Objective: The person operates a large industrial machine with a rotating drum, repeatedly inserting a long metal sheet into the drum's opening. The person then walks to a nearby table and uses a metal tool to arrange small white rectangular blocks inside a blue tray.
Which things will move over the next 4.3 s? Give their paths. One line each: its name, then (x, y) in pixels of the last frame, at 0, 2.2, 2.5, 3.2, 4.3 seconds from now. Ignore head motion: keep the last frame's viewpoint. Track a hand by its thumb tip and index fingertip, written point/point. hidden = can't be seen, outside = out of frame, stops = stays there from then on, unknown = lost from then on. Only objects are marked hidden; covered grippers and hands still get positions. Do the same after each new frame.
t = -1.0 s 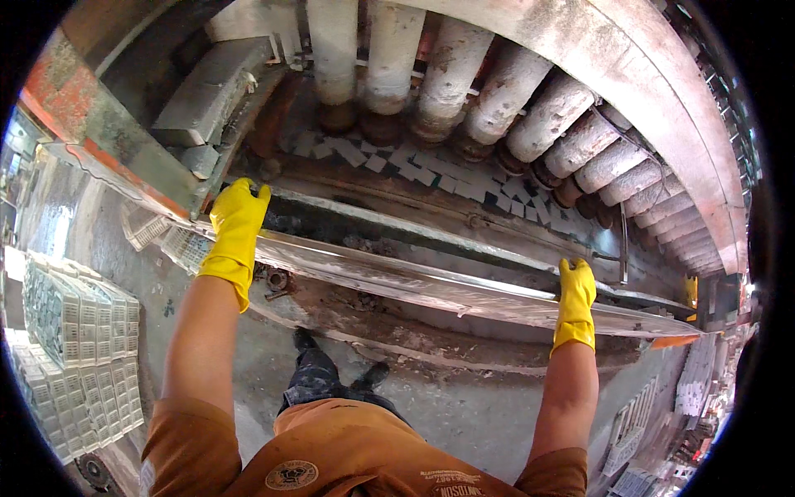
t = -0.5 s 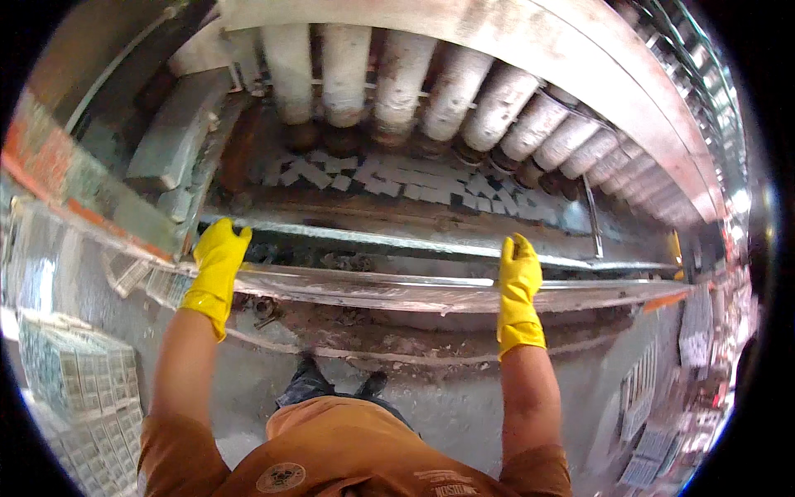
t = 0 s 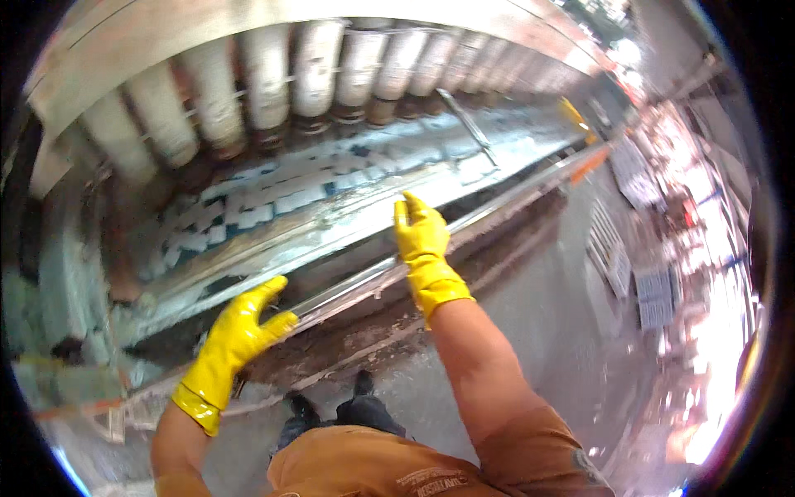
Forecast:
right hand: (398, 204)/(405, 195) (454, 434)/(458, 435) (554, 376)/(550, 381) (539, 370)/(528, 377) (569, 338)/(564, 346)

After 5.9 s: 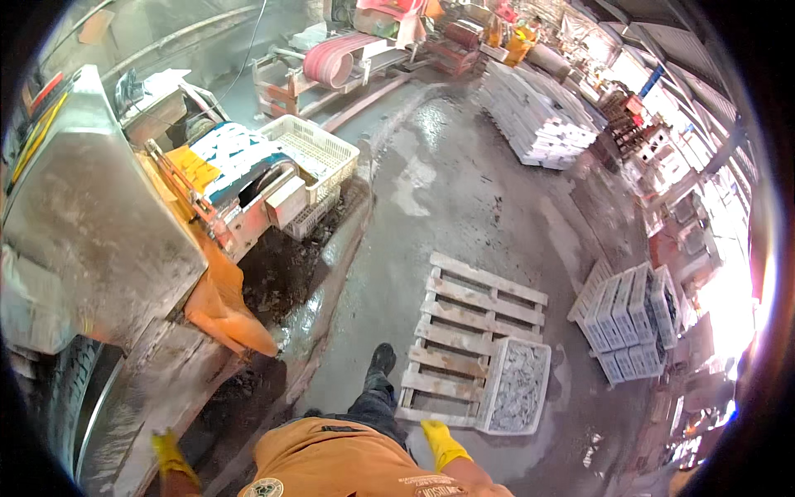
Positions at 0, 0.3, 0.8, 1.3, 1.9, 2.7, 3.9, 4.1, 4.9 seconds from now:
long gray metal tool with handle: (128, 91) (128, 91) (128, 91) (128, 91) (128, 91) hidden (143, 104) (202, 134) (290, 142)
translucent orange plastic flap: (189, 169) (189, 169) (189, 169) (189, 169) (189, 169) (189, 169) (189, 169) (189, 169) (169, 183)
left hand: (166, 435)/(154, 429) (275, 397)/(258, 391) (250, 285)/(229, 276) (202, 177)/(183, 172) (174, 202)/(154, 213) (183, 201)/(164, 210) (186, 197)/(167, 209) (185, 197)/(166, 209) (183, 191)/(166, 205)
right hand: (419, 421)/(420, 422) (440, 334)/(440, 333) (456, 333)/(453, 339) (455, 311)/(457, 318) (328, 179)/(331, 180) (272, 163)/(259, 160) (152, 83)/(144, 103) (210, 106)/(214, 116) (281, 108)/(297, 113)

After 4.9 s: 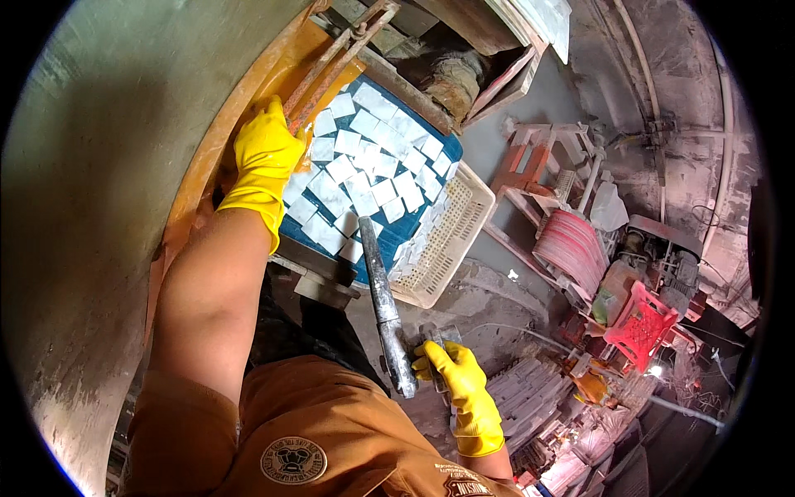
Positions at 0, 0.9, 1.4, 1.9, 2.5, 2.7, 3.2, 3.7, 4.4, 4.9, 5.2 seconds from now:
long gray metal tool with handle: (389, 323) (377, 321) (373, 323) (368, 324) (362, 316) (360, 311) (359, 292) (437, 142) outside hidden hidden
translucent orange plastic flap: (313, 93) (292, 81) (295, 78) (288, 83) (291, 85) (293, 83) (295, 83) (292, 96) (290, 83) (274, 104) (274, 104)
left hand: (305, 129)/(275, 101) (298, 128)/(276, 100) (299, 127)/(276, 99) (302, 128)/(278, 99) (301, 126)/(278, 99) (299, 125)/(277, 98) (298, 129)/(276, 101) (291, 144)/(265, 107) (285, 135)/(264, 102) (277, 131)/(257, 103) (281, 122)/(258, 95)
right hand: (428, 344)/(421, 354) (421, 343)/(415, 352) (415, 348)/(413, 360) (411, 353)/(409, 361) (408, 347)/(408, 357) (407, 343)/(409, 352) (403, 327)/(409, 333) (472, 217)/(477, 202) outside (373, 268)/(383, 273) (375, 262)/(385, 269)

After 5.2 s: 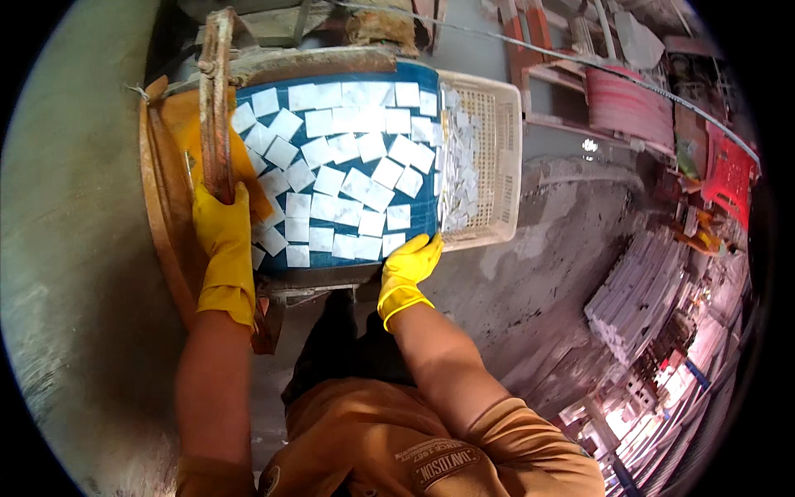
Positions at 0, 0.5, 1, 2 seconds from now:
left hand: (240, 183)/(206, 176) (313, 228)/(312, 191) (321, 216)/(314, 187) (284, 348)/(278, 329)
right hand: (423, 235)/(439, 234) (422, 235)/(439, 234) (422, 233)/(436, 233) (416, 225)/(427, 220)

